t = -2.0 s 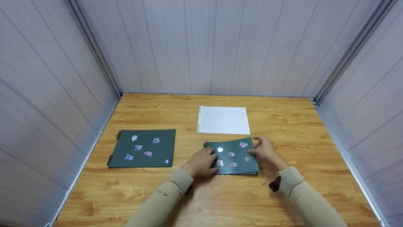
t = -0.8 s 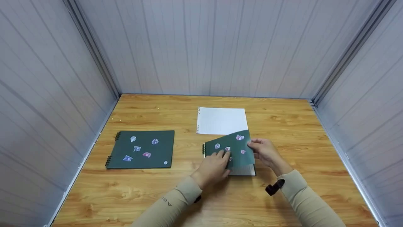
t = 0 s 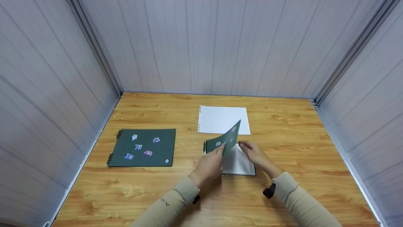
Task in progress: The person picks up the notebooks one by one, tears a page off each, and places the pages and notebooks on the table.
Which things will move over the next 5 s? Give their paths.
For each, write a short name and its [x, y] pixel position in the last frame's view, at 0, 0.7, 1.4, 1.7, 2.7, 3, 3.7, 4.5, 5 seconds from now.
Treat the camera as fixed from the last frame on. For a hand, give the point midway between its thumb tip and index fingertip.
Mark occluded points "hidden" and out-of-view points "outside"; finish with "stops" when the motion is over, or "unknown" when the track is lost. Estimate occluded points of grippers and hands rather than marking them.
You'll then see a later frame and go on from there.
left hand: [220, 151] [209, 144] [181, 139] [180, 153] [219, 151] stops
right hand: [238, 143] [230, 157] [241, 156] [245, 155] [253, 150] [253, 150] [254, 149] [263, 148] [261, 151]

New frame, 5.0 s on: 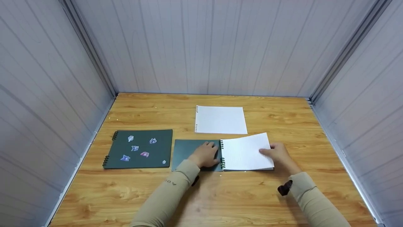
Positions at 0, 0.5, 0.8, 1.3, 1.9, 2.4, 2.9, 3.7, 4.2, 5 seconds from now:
small white notebook page: [247, 153] [247, 155] [246, 157] [247, 158] [248, 161] [250, 161] [252, 163] [263, 180] [263, 165] [272, 119]
right hand: [258, 150] [259, 155] [259, 158] [259, 158] [261, 159] [264, 161] [265, 163] [273, 174] [279, 157] [290, 121]

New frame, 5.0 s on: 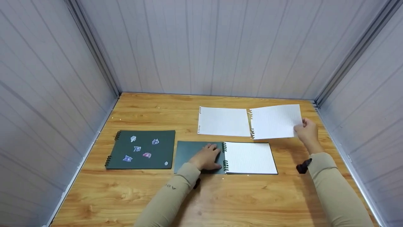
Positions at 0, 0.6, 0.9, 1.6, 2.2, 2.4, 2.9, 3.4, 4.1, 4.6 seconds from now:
small green spiral notebook with stickers: [225, 158] [225, 158] [225, 158] [225, 157] [224, 157] [224, 158] [225, 159] [224, 158] [228, 157] [240, 158]
small white notebook page: [276, 122] [277, 131] stops
right hand: [295, 124] [294, 131] [293, 137] [272, 128] [255, 157] [255, 161] stops

